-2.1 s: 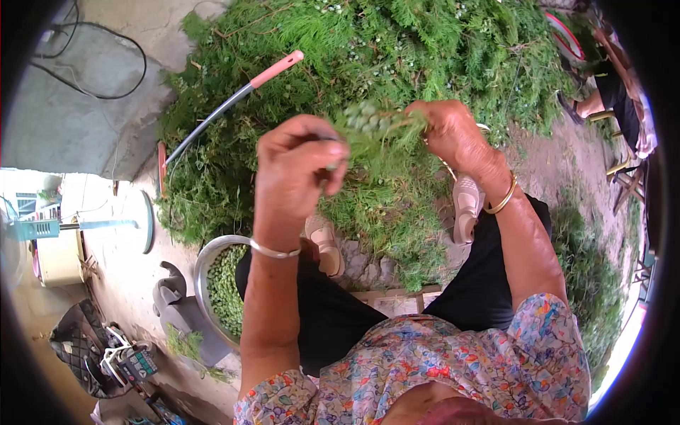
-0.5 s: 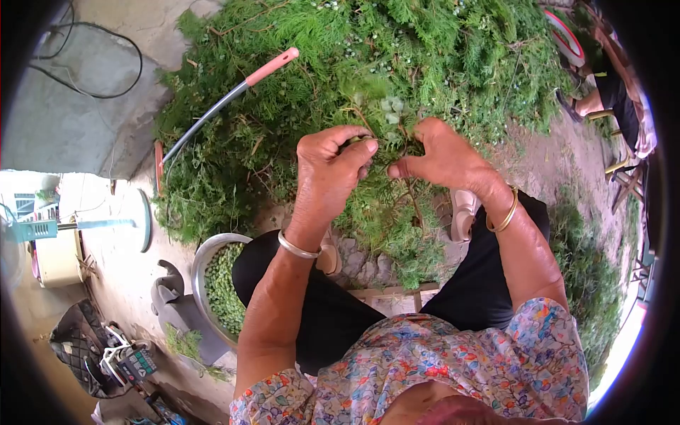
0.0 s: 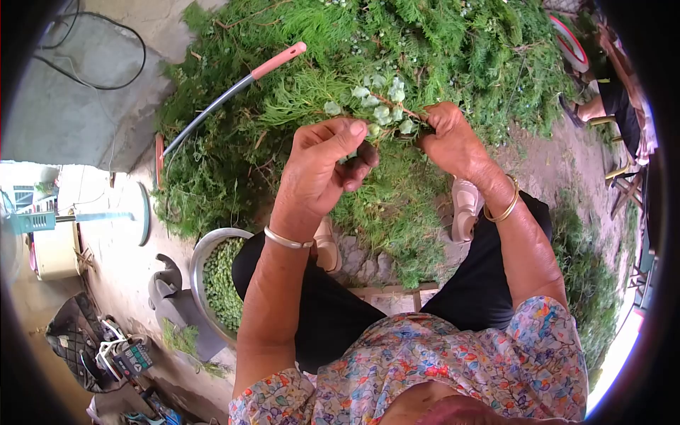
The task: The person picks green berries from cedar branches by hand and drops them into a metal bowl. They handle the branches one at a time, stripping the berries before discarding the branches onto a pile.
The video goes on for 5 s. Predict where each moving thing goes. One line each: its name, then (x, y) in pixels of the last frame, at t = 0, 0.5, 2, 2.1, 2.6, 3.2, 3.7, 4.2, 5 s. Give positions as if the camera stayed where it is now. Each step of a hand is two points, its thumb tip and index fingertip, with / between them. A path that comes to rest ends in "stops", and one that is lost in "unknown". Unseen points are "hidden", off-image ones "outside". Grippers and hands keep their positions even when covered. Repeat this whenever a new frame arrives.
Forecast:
forked cedar branch: (370, 108) (373, 121) (377, 117) (376, 118) (377, 115) (383, 125) (391, 129) (392, 139) (393, 151)
handful of green berries: (348, 159) hidden hidden hidden (267, 124) hidden hidden hidden hidden
left hand: (362, 125)/(368, 130) (382, 143)/(378, 146) (323, 115)/(320, 117) (335, 125)/(328, 119) (254, 98)/(268, 99) (367, 115)/(365, 118) (382, 124)/(374, 122) (391, 138)/(382, 128) (381, 139)/(379, 132)
right hand: (423, 135)/(421, 130) (419, 145)/(419, 143) (432, 136)/(431, 132) (430, 138)/(429, 134) (425, 138)/(434, 138) (404, 151)/(408, 150) (414, 158)/(411, 153) (416, 162)/(413, 156) (415, 167)/(417, 165)

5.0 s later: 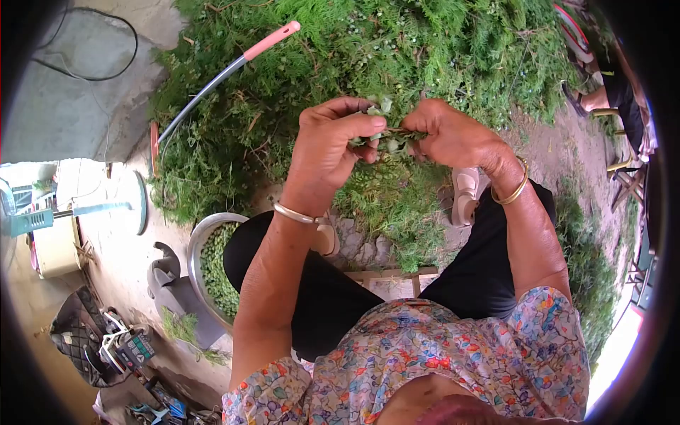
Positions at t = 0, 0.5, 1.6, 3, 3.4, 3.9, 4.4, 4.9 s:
forked cedar branch: (391, 130) (386, 126) (361, 107) (369, 95) (372, 100) (368, 110) (375, 104) (372, 116)
left hand: (377, 117)/(375, 110) (327, 94)/(327, 92) (214, 289)/(201, 282) (235, 85)/(247, 77) (316, 100)/(319, 96) (369, 126)/(345, 138) (296, 98)/(314, 107) (335, 101)/(339, 96)
right hand: (414, 148)/(416, 145) (420, 139)/(419, 137) (422, 119)/(409, 109) (445, 109)/(422, 88) (433, 117)/(415, 102) (420, 119)/(409, 113) (437, 112)/(420, 99) (429, 112)/(412, 100)

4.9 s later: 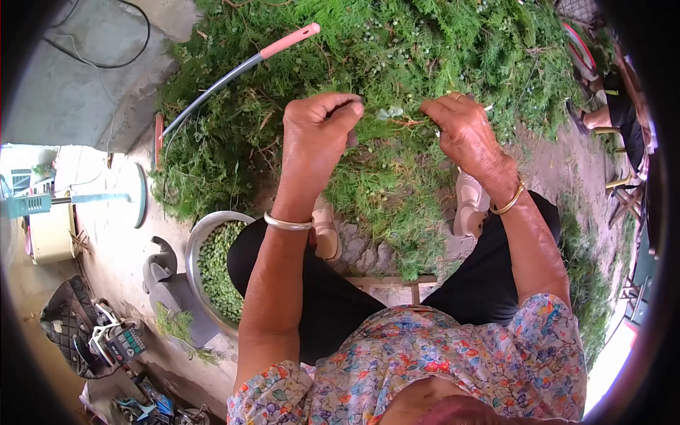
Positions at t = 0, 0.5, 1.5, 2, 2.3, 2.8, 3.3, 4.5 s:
forked cedar branch: (391, 123) (392, 131) (389, 125) (393, 130) (386, 127) (399, 101) (401, 113) (528, 147)
left hand: (361, 106)/(364, 101) (373, 144)/(372, 136) (351, 106)/(352, 99) (381, 123)/(370, 123) (360, 102)/(359, 109) (365, 108)/(378, 113) (417, 133)/(415, 142) (222, 300)/(198, 302)
right hand: (446, 124)/(431, 111) (443, 129)/(429, 118) (442, 132)/(424, 116) (432, 136)/(423, 129) (426, 141)/(419, 135) (432, 129)/(431, 128) (432, 135)/(431, 133) (568, 155)/(550, 169)

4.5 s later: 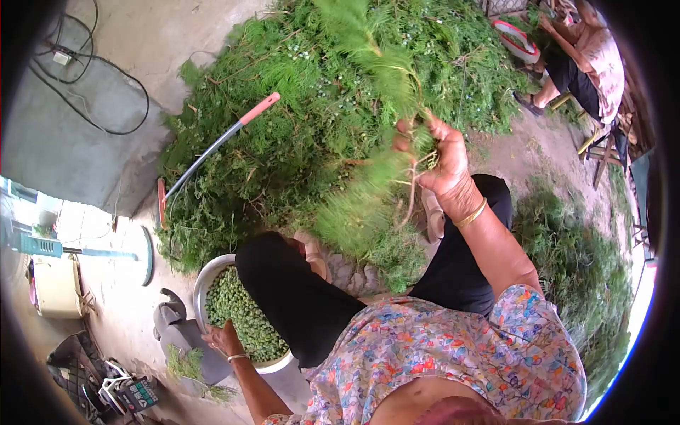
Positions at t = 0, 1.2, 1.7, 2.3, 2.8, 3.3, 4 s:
forked cedar branch: (391, 122) (377, 207) (589, 158) hidden hidden hidden hidden
left hand: (228, 322)/(206, 326) (364, 253)/(371, 252) (296, 233)/(301, 235) (326, 208)/(321, 216) (323, 220)/(307, 221) (315, 185)/(318, 187) (380, 247)/(371, 236)
right hand: (427, 113)/(416, 128) (384, 280)/(390, 280) (616, 223)/(614, 215) (488, 134)/(479, 133) (389, 128)/(393, 135) (391, 126)/(389, 131) (394, 127)/(392, 129)

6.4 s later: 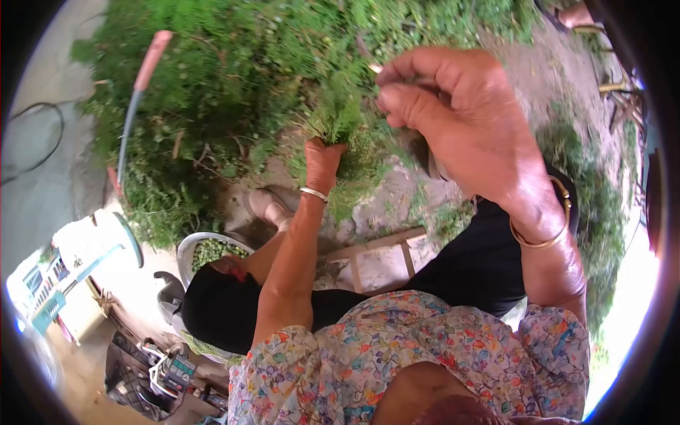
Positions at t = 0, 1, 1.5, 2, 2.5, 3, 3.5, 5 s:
bunch of loose cedar sprigs: (342, 130) (242, 126) (261, 76) (284, 38) (355, 27) (332, 42) (384, 34) (383, 35)
left hand: (346, 143)/(341, 140) (241, 124)/(272, 110) (258, 144)/(258, 104) (325, 146)/(303, 81) (149, 149)/(158, 133) (199, 141)/(219, 156) (201, 205)/(213, 177) (329, 223)/(320, 199)
right hand: (393, 98)/(391, 83) (238, 184)/(287, 82) (260, 96)/(268, 86) outside/(271, 32) outside outside outside outside

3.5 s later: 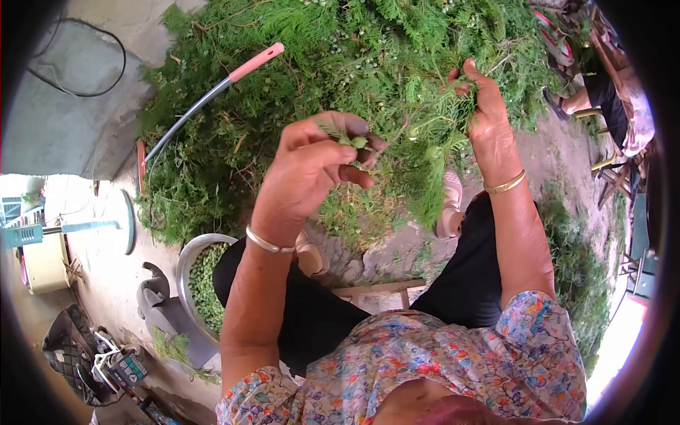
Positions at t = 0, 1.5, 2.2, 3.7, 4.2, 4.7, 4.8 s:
bunch of loose cedar sprigs: (444, 106) (442, 107) (439, 107) (396, 102) (413, 103) (396, 107) (396, 107)
left hand: (360, 148)/(369, 138) (420, 186)/(416, 173) (418, 161)/(410, 143) (342, 108)/(366, 110) (385, 136)/(379, 136) (396, 154)/(398, 147) (396, 158)/(397, 155)
right hand: (464, 58)/(463, 64) (470, 60)/(453, 62) (463, 63)/(458, 66) (382, 131)/(378, 123) (394, 100)/(412, 118) (376, 134)/(384, 122) (375, 131)/(376, 124)

